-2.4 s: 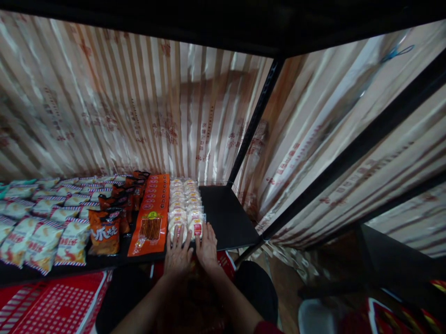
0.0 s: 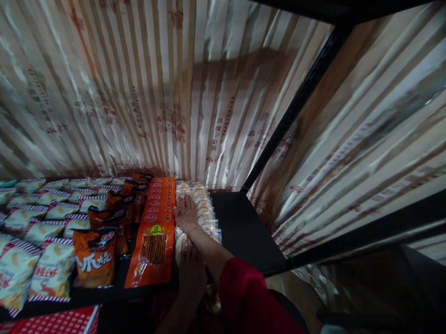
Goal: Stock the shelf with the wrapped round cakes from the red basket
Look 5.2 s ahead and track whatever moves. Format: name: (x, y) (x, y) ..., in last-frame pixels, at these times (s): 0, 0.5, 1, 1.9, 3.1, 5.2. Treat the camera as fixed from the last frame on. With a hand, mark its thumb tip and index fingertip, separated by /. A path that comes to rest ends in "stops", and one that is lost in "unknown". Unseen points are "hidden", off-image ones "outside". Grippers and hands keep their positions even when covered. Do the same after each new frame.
left hand: (203, 259)/(202, 244) (204, 258)/(202, 244) (202, 257)/(202, 244) (200, 257)/(201, 243) (200, 256)/(202, 242) (218, 262)/(219, 244)
right hand: (176, 207)/(179, 198) (175, 207)/(179, 198) (175, 207)/(179, 197) (176, 202)/(181, 192) (175, 202)/(181, 194) (213, 196)/(213, 192)

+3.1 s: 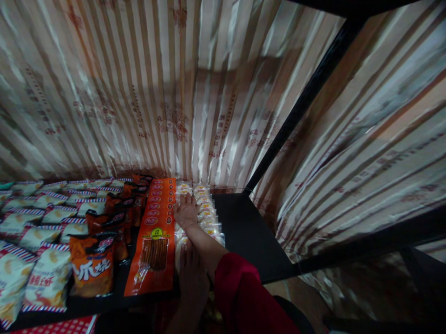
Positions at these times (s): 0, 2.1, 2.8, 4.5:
left hand: (203, 262)/(205, 247) (222, 268)/(223, 249) (219, 269)/(223, 250) (216, 266)/(221, 249)
right hand: (176, 205)/(182, 196) (215, 198)/(215, 194) (212, 199)/(211, 195) unknown

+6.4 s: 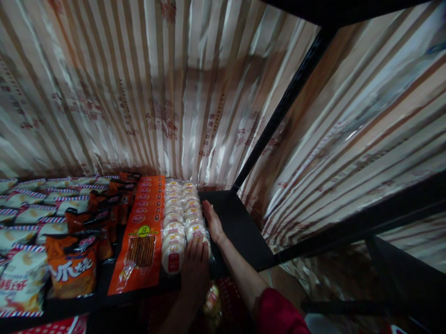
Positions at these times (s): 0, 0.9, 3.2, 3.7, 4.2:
right hand: (211, 206)/(204, 201) (210, 218)/(204, 211) (203, 196)/(196, 194) (201, 189)/(192, 190) (223, 212)/(212, 206)

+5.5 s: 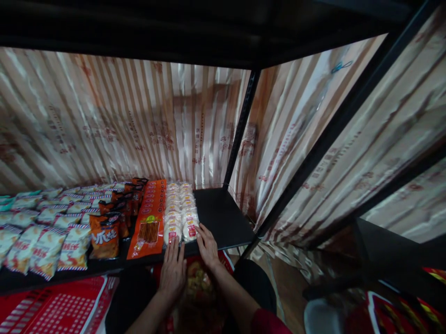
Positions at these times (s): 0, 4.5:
left hand: (182, 259)/(185, 243) (184, 277)/(188, 279)
right hand: (198, 235)/(195, 227) (194, 282)/(191, 268)

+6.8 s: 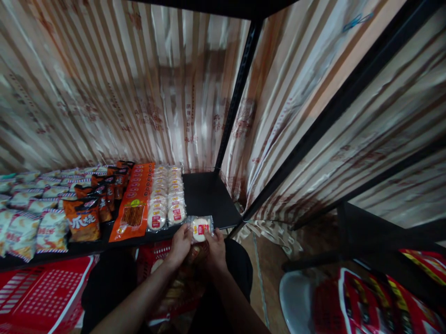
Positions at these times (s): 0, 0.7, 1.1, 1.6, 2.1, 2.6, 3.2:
wrapped round white cake with red label: (201, 228) (202, 222) (205, 213) (205, 202) (203, 193) (200, 185) (195, 178)
left hand: (194, 228)/(194, 228) (198, 216)/(202, 221) (199, 207)/(204, 205) (197, 201)/(196, 191) (200, 201)/(199, 192) (199, 192)/(201, 190) (195, 184)/(197, 182)
right hand: (206, 231)/(209, 224) (208, 223)/(207, 213) (209, 214)/(209, 211) (208, 203)/(209, 204) (206, 193)/(207, 195) (204, 187)/(204, 187) (199, 181)/(200, 180)

